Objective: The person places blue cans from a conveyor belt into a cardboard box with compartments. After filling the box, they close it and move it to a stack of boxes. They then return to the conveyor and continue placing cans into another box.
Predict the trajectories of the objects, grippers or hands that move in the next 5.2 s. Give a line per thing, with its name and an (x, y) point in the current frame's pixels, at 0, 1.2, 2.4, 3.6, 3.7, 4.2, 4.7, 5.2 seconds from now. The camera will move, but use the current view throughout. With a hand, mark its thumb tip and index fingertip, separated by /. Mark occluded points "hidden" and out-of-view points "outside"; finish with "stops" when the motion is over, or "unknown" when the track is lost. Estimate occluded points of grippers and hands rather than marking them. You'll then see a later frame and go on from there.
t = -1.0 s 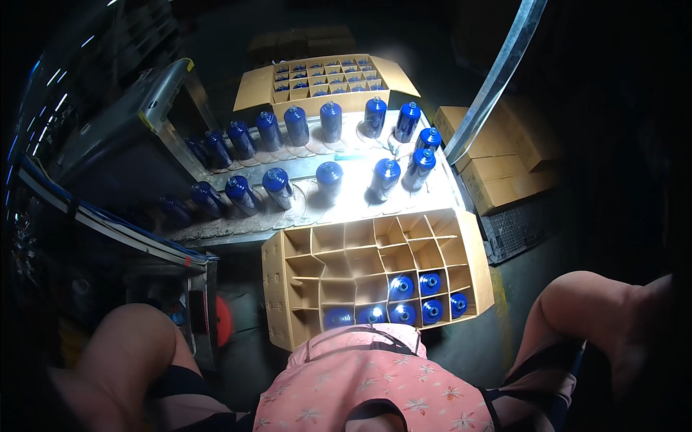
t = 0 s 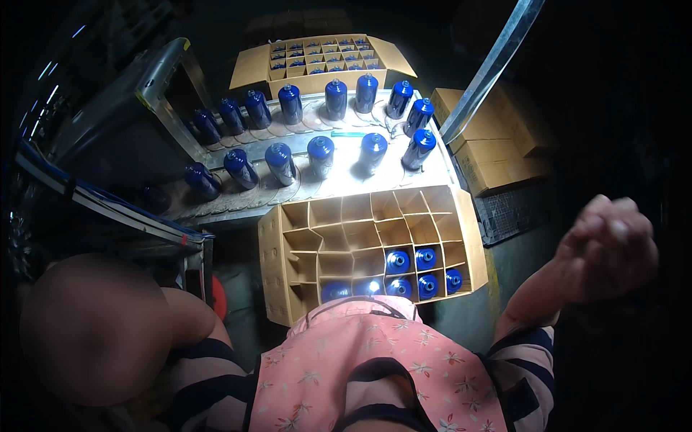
blue bottle: (336, 291) (257, 250) (268, 133) stops
blue bottle: (398, 261) (398, 261) (394, 256) (223, 168) (233, 168) (348, 152) stops
blue bottle: hidden hidden (181, 155) (181, 155) (181, 155) (208, 159) (203, 176) (260, 167)
blue bottle: (453, 281) (461, 280) (450, 277) (448, 274) (450, 277) (452, 279) (470, 255) (271, 157)
right hand: (583, 245)/(608, 236) (460, 277)/(468, 264) (446, 279)/(451, 269) (445, 277)/(449, 268) (445, 278)/(450, 269) (448, 283)/(452, 273) (499, 256)/(500, 252) (297, 147)/(297, 140)

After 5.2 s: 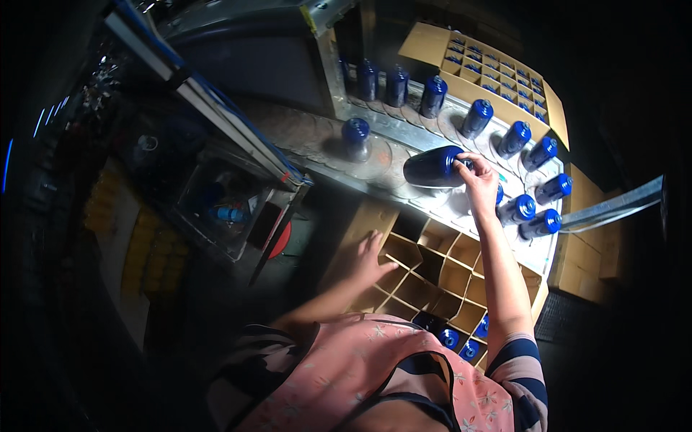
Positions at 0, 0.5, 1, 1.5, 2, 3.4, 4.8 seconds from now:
blue bottle: (435, 167) (427, 165) (527, 143) stops
blue bottle: (426, 322) (426, 322) (426, 322) (416, 325) (421, 325) (424, 155) (563, 210)
blue bottle: (482, 327) (482, 327) (482, 327) (482, 327) (476, 326) (460, 169) (565, 181)
blue bottle: (448, 338) (448, 338) (448, 338) (448, 338) (448, 338) (448, 338) (463, 342)
blue bottle: (469, 350) (469, 350) (469, 350) (469, 350) (469, 350) (469, 350) (484, 347)
left hand: (395, 265)/(380, 233) (392, 262)/(388, 240) (401, 255)/(410, 239) (412, 331)/(421, 332) (421, 322)/(428, 313) (425, 149)/(426, 138) (453, 347)/(467, 341)
right hand: (456, 167)/(458, 159) (427, 153)/(434, 144) (517, 316)/(519, 312) (474, 336)/(486, 324) (473, 329)/(481, 318) (457, 168)/(462, 165) (476, 352)/(486, 340)

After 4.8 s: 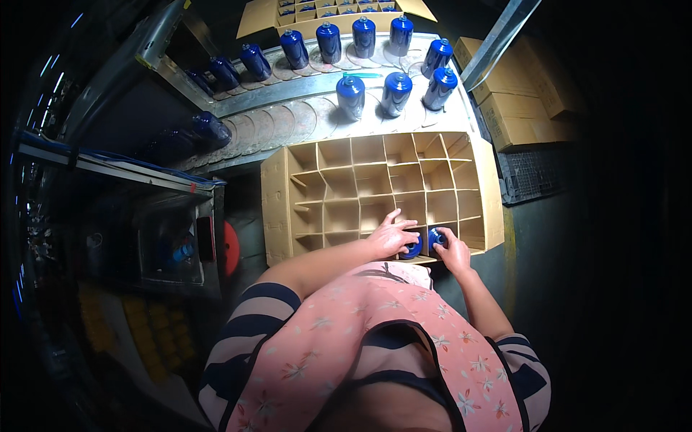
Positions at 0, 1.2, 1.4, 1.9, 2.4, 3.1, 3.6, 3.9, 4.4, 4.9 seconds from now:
cardboard box with dividers: (381, 197) (381, 197) (381, 197) (378, 205) (379, 210) (402, 217) (376, 259) (368, 282) (367, 267) (344, 356)
blue bottle: (410, 244) (322, 86) (322, 86) (322, 86) (322, 86) (322, 86) (322, 86) (322, 86) hidden hidden
blue bottle: (437, 239) (387, 90) (362, 92) (465, 108) (465, 108) (465, 108) (465, 108) (465, 108) hidden hidden
left hand: (404, 253)/(416, 241) (297, 111)/(289, 99) (271, 168)/(268, 158) (270, 254)/(271, 258) (239, 271)/(234, 265) (372, 316)/(376, 313) (351, 354)/(353, 353) (318, 376)/(313, 370) (379, 343)/(372, 337) (353, 415)/(352, 405)
right hand: (435, 247)/(440, 231) (399, 96)/(401, 86) (364, 89)/(368, 85) (468, 150)/(474, 143) (523, 264)/(506, 254) (494, 186)/(494, 174) (468, 237)/(479, 221) (442, 285)/(455, 269) (461, 263)/(455, 257) (428, 385)/(409, 380)

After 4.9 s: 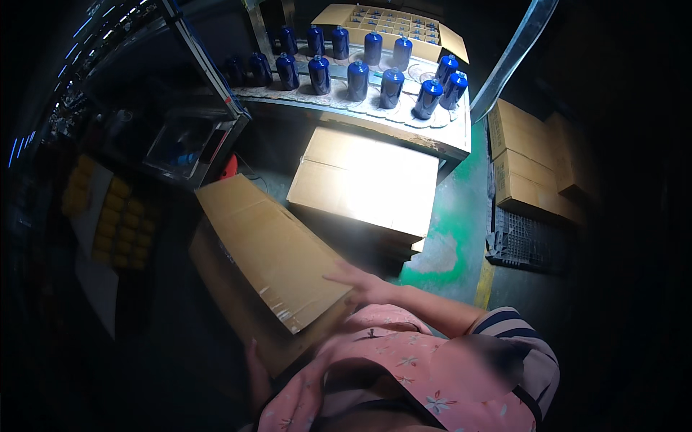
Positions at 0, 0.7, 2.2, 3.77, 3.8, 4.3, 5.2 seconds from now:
cardboard box with dividers: (276, 265) (323, 288) (567, 93) outside outside outside outside
left hand: (252, 340)/(257, 334) (271, 353)/(265, 338) (549, 85)/(540, 83) outside outside outside outside
right hand: (349, 301)/(329, 279) (396, 342)/(399, 306) (586, 125)/(583, 123) outside outside outside outside

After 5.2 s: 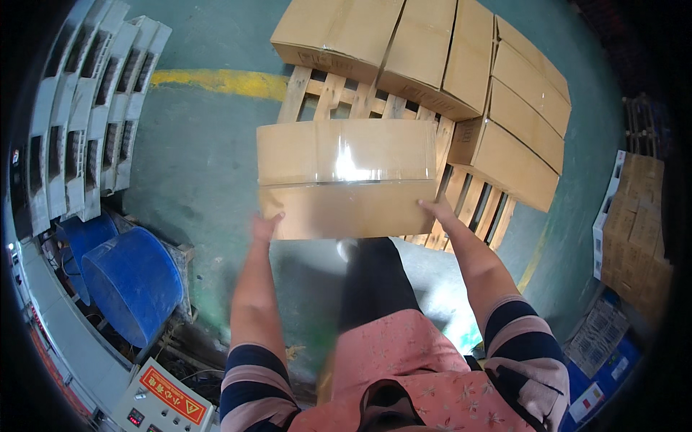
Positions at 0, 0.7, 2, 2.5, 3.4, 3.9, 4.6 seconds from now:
cardboard box with dividers: (348, 178) (329, 117) (334, 129) (334, 129) hidden hidden hidden
left hand: (281, 215)/(259, 213) (253, 139)/(239, 128) (302, 271)/(301, 267) (352, 417)/(349, 411) outside outside outside
right hand: (419, 199)/(432, 189) (397, 160)/(404, 155) (421, 196)/(431, 191) (384, 234)/(382, 239) outside outside outside

